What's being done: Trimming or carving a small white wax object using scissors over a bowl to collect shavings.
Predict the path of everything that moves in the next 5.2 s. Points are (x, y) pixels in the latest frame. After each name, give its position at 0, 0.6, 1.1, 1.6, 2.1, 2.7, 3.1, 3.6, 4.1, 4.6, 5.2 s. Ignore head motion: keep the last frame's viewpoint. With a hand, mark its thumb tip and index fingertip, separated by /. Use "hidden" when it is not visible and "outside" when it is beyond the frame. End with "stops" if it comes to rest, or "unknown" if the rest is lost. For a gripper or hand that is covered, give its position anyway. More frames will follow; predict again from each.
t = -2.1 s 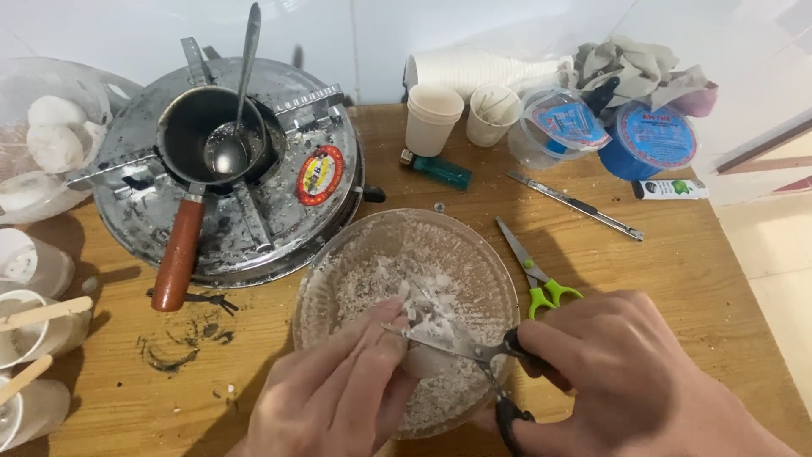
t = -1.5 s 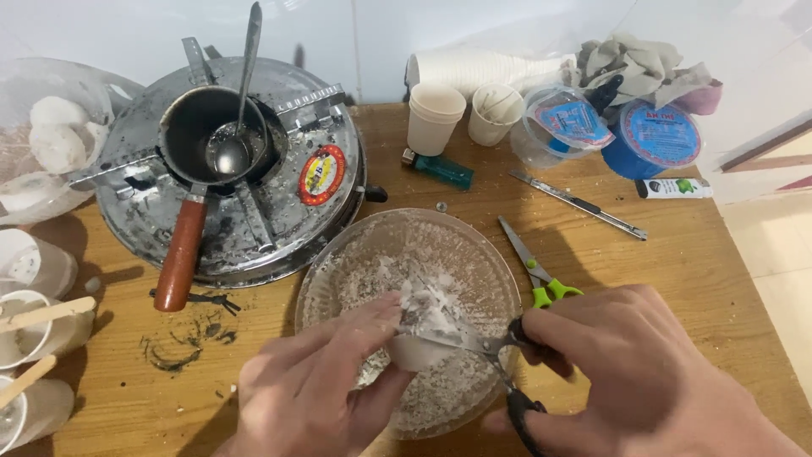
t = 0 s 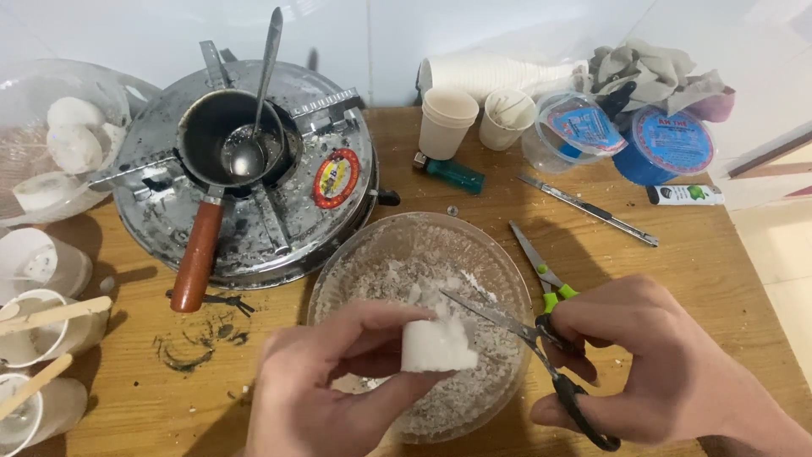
small white wax piece: (436, 345) (433, 371) (447, 355) (447, 351) (435, 344) (412, 323) (430, 334) (449, 361) (421, 329) (397, 306) (416, 318)
black-handled scissors: (529, 335) (525, 330) (521, 339) (501, 343) (498, 344) (501, 335) (497, 344) (491, 354) stops
left hand: (446, 370)/(433, 325) (423, 347)/(424, 329) (472, 380)/(442, 348) (465, 369)/(467, 343) (458, 358)/(456, 355) (428, 335)/(427, 317) (450, 350)/(448, 335) (470, 371)/(468, 362) (445, 341)/(444, 337) (405, 318)/(383, 308) (425, 338)/(403, 301)
right hand: (529, 409)/(586, 372) (523, 401)/(586, 373) (523, 414)/(582, 370) (523, 368)/(568, 345) (500, 384)/(577, 366) (518, 378)/(579, 375) (522, 388)/(573, 369) (487, 409)/(561, 370) (477, 409)/(561, 392) (481, 417)/(551, 409) (477, 411)/(552, 391)

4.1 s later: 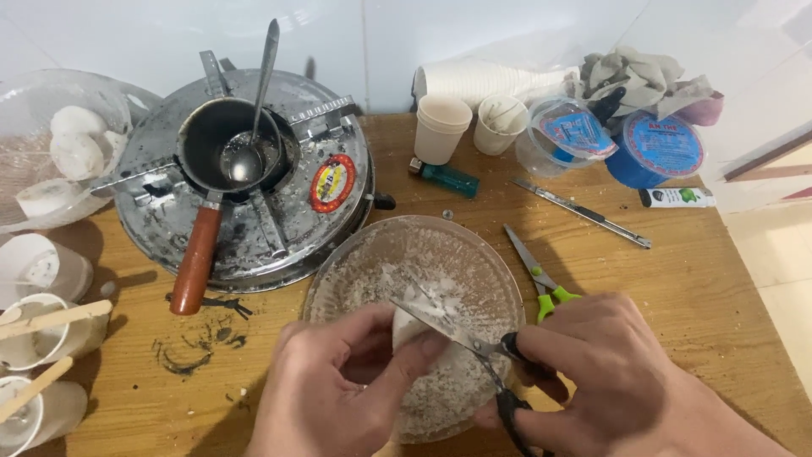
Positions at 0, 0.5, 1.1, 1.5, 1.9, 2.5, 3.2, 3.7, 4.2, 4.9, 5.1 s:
small white wax piece: (416, 330) (392, 307) (411, 319) (440, 362) (420, 331) (401, 315) (436, 363) (424, 344) (403, 316) (414, 322) (435, 361)
black-handled scissors: (481, 349) (481, 355) (480, 352) (488, 369) (484, 359) (480, 351) (491, 366) (481, 358) (481, 353) (481, 348) (485, 361)
left hand: (439, 341)/(439, 338) (400, 319)/(379, 309) (420, 339)/(398, 302) (454, 392)/(450, 351) (439, 351)/(407, 361) (398, 328)/(381, 299) (464, 394)/(463, 369) (452, 361)/(455, 359) (423, 328)/(392, 352) (425, 342)/(420, 326) (454, 387)/(456, 368)
right hand: (471, 408)/(553, 391) (475, 416)/(544, 408) (471, 410)/(545, 390) (476, 438)/(545, 371) (478, 424)/(557, 396) (482, 408)/(548, 399) (479, 426)/(547, 369) (477, 410)/(558, 387) (482, 417)/(547, 395) (476, 416)/(548, 381) (477, 427)/(527, 359)

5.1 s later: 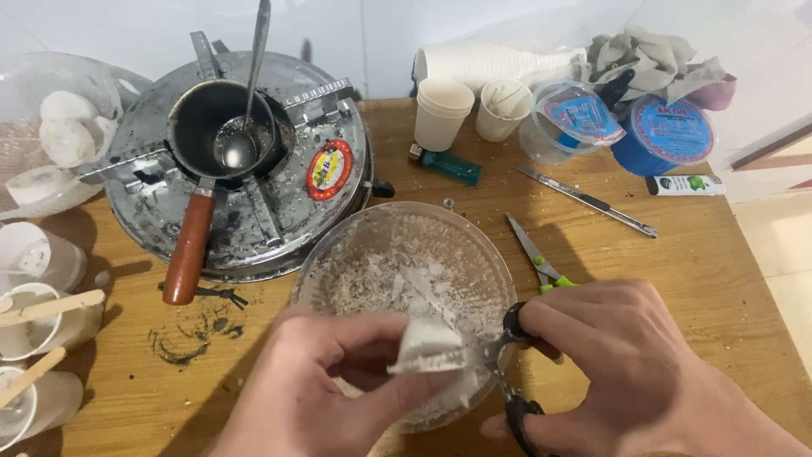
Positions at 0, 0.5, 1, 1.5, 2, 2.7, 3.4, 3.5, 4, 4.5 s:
small white wax piece: (435, 354) (429, 343) (402, 311) (427, 329) (437, 376) (408, 312) (433, 341) (439, 357) (426, 330) (396, 308)
left hand: (454, 381)/(456, 362) (454, 362)/(456, 359) (410, 321)/(384, 325) (450, 352)/(447, 336) (463, 396)/(463, 392) (426, 325)/(386, 356) (454, 365)/(461, 335) (461, 374)/(466, 358) (449, 350)/(420, 372) (400, 322)/(373, 289)
right hand: (477, 422)/(530, 353) (483, 427)/(563, 386) (474, 405)/(549, 392) (478, 416)/(538, 369) (493, 420)/(560, 367) (477, 405)/(557, 385) (488, 428)/(556, 357) (488, 430)/(555, 359) (481, 423)/(559, 379) (478, 415)/(548, 402)

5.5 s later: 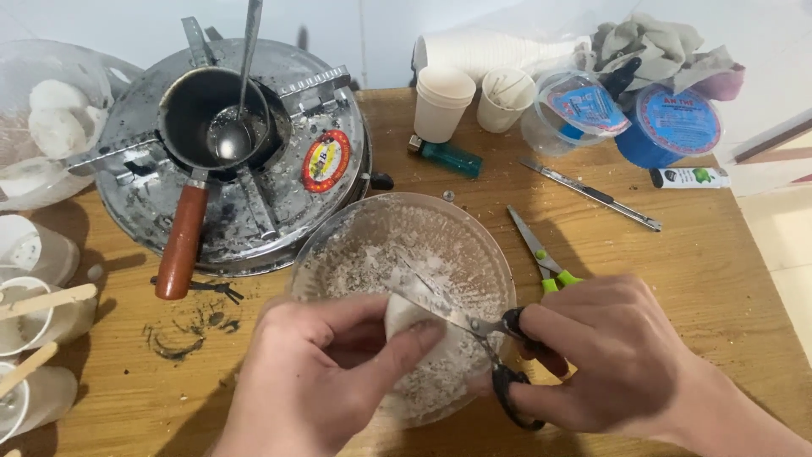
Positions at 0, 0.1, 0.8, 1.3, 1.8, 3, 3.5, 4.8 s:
small white wax piece: (414, 322) (412, 314) (416, 302) (397, 276) (393, 281) (387, 287) (385, 284) (390, 293)
black-handled scissors: (480, 328) (481, 320) (502, 268) (493, 299) (534, 280) (528, 273) (483, 275) (459, 320)
left hand: (436, 332)/(432, 344) (431, 326)/(424, 336) (405, 312)/(382, 306) (405, 297)/(357, 328) (409, 296)/(370, 310) (403, 306)/(393, 284) (402, 308)/(390, 281) (405, 311)/(375, 314)
right hand: (478, 377)/(557, 365) (505, 354)/(555, 363) (542, 291)/(587, 286) (523, 306)/(589, 332) (585, 294)/(613, 277) (544, 302)/(543, 208) (491, 327)/(537, 228) (445, 369)/(531, 361)

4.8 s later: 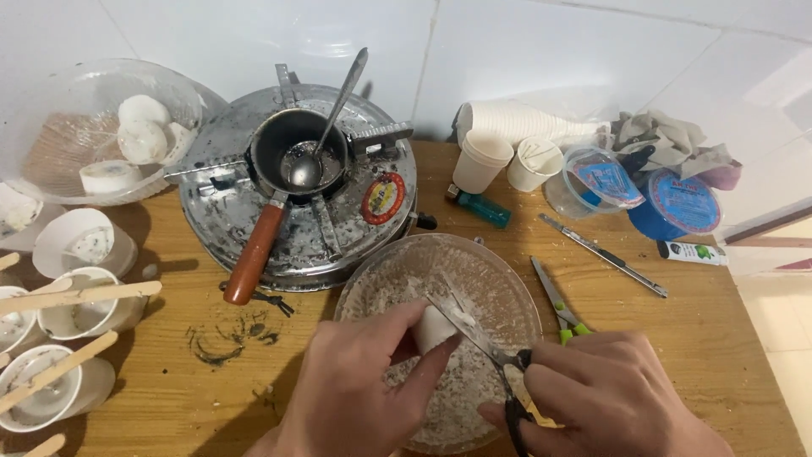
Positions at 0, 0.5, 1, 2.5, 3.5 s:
small white wax piece: (439, 325) (444, 332) (459, 337) (445, 338) (448, 343)
black-handled scissors: (497, 358) (507, 352) (512, 365) (507, 371) (514, 373)
left hand: (452, 344)/(424, 343) (465, 351)/(447, 326) (471, 364)/(462, 315) (436, 347)/(435, 312) (448, 356)/(453, 319)
right hand: (482, 403)/(564, 404) (489, 399)/(573, 400) (493, 428)/(595, 407) (492, 422)/(584, 424) (497, 437)/(596, 420)

